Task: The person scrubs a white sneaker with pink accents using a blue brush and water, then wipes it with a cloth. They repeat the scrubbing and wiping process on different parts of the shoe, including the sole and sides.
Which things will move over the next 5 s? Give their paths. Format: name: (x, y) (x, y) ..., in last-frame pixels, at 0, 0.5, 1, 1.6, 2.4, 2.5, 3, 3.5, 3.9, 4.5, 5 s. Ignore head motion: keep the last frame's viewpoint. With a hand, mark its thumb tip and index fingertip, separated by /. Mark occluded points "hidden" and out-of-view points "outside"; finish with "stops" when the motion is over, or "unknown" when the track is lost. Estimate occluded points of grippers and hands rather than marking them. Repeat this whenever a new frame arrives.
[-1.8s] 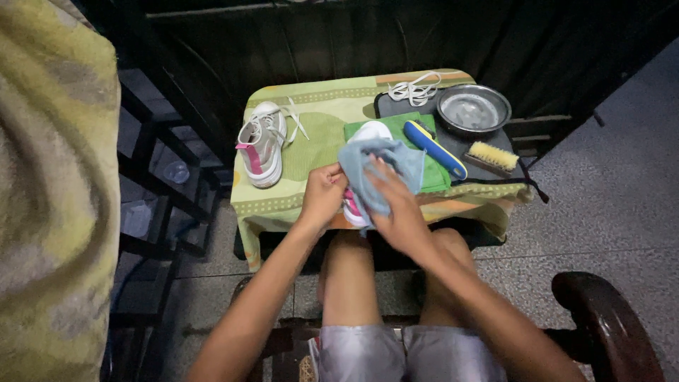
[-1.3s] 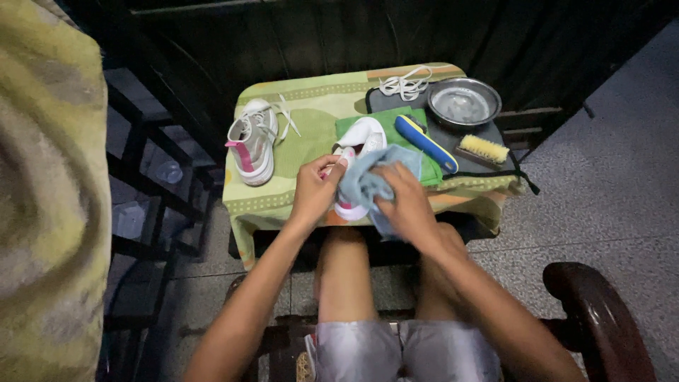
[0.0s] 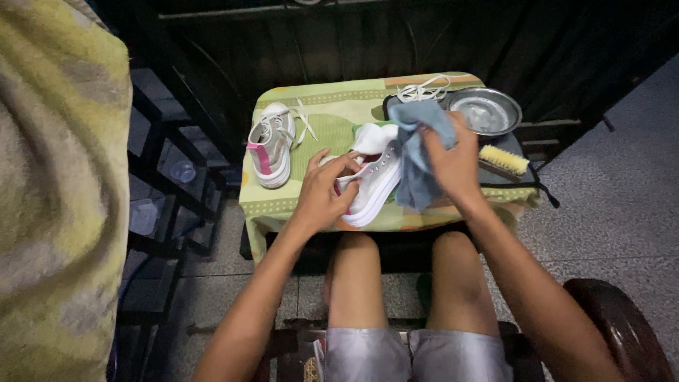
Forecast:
unlaced white sneaker with pink accents: (368, 178) (365, 180) (366, 178) (370, 178) (364, 178) (362, 177) (359, 176) (356, 162) (371, 155) (378, 158) (378, 158)
light blue cloth: (418, 149) (397, 178) (393, 171) (415, 143) (396, 162) (396, 152) (388, 141) (444, 126) (482, 131) (465, 164) (398, 49)
left hand: (358, 185)/(358, 174) (362, 180)/(360, 171) (360, 180)/(358, 172) (356, 178)/(358, 170) (354, 172)/(358, 164) (352, 171)/(357, 163) (355, 168)/(360, 162) (404, 161)/(391, 138) (384, 142)/(375, 144) (409, 125)/(418, 160) outside
right hand: (417, 133)/(421, 124) (369, 142)/(378, 147) (373, 155)/(383, 142) (437, 94)/(427, 116) (382, 120)/(397, 136) (385, 115)/(396, 127) (410, 92)/(405, 117) (502, 69)/(478, 87) (552, 73)/(503, 69) (408, 130)/(401, 114) (444, 140)/(450, 124)

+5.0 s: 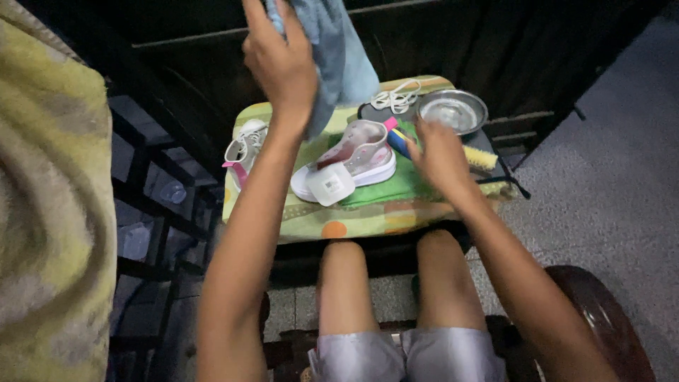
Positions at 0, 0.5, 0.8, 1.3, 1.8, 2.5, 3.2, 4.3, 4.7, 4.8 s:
unlaced white sneaker with pink accents: (348, 164) (348, 164) (348, 160) (348, 161) (354, 157) (356, 164) (362, 168) (349, 178) stops
light blue cloth: (331, 64) (331, 122) stops
blue scrub brush: (412, 149) (448, 108) (460, 95) (465, 107) (466, 113) (462, 107) (481, 65) (369, 176) (362, 176) (373, 143)
left hand: (272, 8)/outside (339, 96)/(341, 100) (352, 198)/(353, 158) (305, 138)/(305, 120) (363, 153)/(352, 161) (344, 140)/(353, 135) (355, 145)/(358, 145) (332, 141)/(342, 141) (323, 141)/(346, 140) (323, 141)/(348, 140)
right hand: (409, 141)/(414, 125) (441, 120)/(456, 98) (458, 102)/(466, 88) (466, 115)/(473, 101) (465, 123)/(475, 113) (458, 118)/(463, 101) (481, 83)/(490, 52) (360, 184)/(351, 156) (360, 178)/(352, 159) (365, 164)/(362, 148)

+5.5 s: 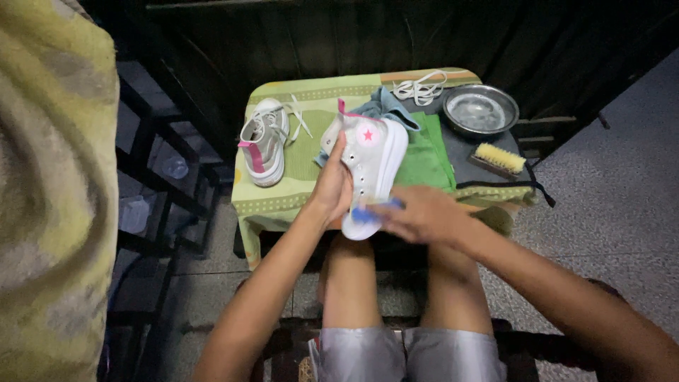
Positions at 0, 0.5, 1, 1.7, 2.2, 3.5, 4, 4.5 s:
unlaced white sneaker with pink accents: (369, 170) (374, 169) (377, 172) (378, 169) (376, 168) (385, 177) (388, 176) (390, 175)
blue scrub brush: (388, 210) (395, 184) (406, 166) (392, 211) (391, 202) (407, 160) (416, 141) (427, 130)
left hand: (347, 131)/(372, 130) (351, 129)/(380, 130) (352, 127)/(378, 129) (360, 127)/(388, 133) (356, 128)/(384, 133) (345, 133)/(392, 135) stops
right hand: (387, 212)/(369, 197) (387, 204)/(372, 187) (397, 199)/(385, 181) (389, 223)/(376, 211) (388, 211)/(374, 201) (396, 179)/(382, 159) (401, 165)/(392, 139) (405, 151)/(405, 121)

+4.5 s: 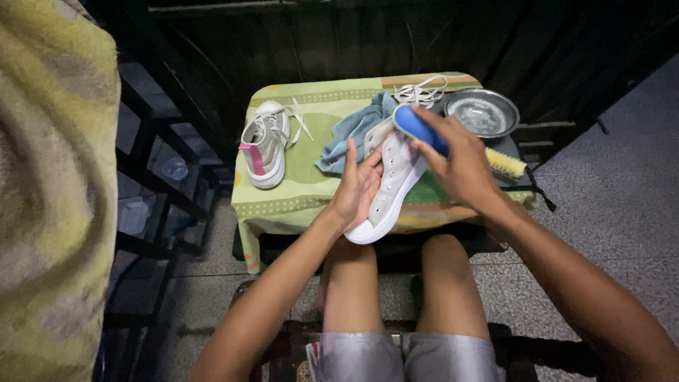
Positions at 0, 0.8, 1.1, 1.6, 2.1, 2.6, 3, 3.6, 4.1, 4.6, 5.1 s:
blue scrub brush: (428, 133) (411, 148) (408, 160) (413, 153) (412, 162) (463, 105) (488, 105) (509, 102) (470, 118) (430, 139) (429, 139)
left hand: (345, 142)/(392, 137) (349, 142)/(388, 137) (367, 147)/(390, 136) (383, 164)/(387, 143) (374, 159)/(379, 140) (371, 155)/(376, 139) (372, 148)/(382, 144) (362, 145)/(377, 137) (373, 150)/(382, 147) (370, 147)/(379, 140) (370, 146)/(380, 140)
right hand: (406, 153)/(406, 123) (395, 166)/(385, 134) (397, 168)/(387, 130) (403, 163)/(394, 125) (405, 166)/(395, 133) (450, 113)/(455, 80) (487, 116)/(496, 104) (507, 111)/(515, 88) (461, 125)/(466, 92) (413, 156)/(402, 124) (415, 155)/(408, 124)

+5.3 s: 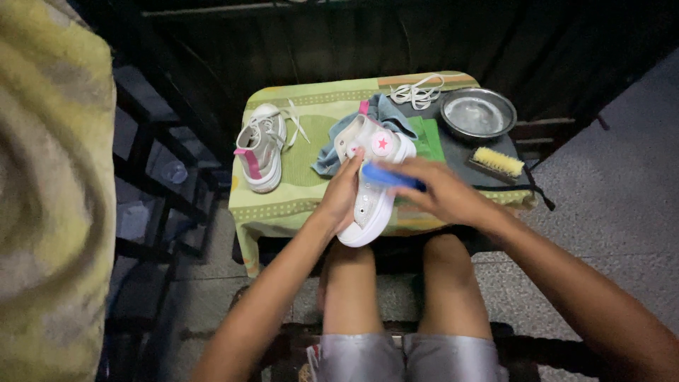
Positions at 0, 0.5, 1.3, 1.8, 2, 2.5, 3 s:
blue scrub brush: (399, 179) (394, 197) (396, 189) (414, 153) (412, 161) (419, 147) (411, 152)
left hand: (364, 150)/(375, 144) (356, 148)/(368, 142) (354, 144)/(366, 140) (356, 148)/(367, 142) (362, 147)/(374, 141) (372, 152)/(383, 144) (380, 152)/(395, 148)
right hand: (394, 185)/(378, 159) (387, 196)/(370, 174) (385, 211)/(368, 186) (402, 170)/(391, 137) (403, 166)/(396, 136) (411, 156)/(407, 121) (402, 153)/(407, 117)

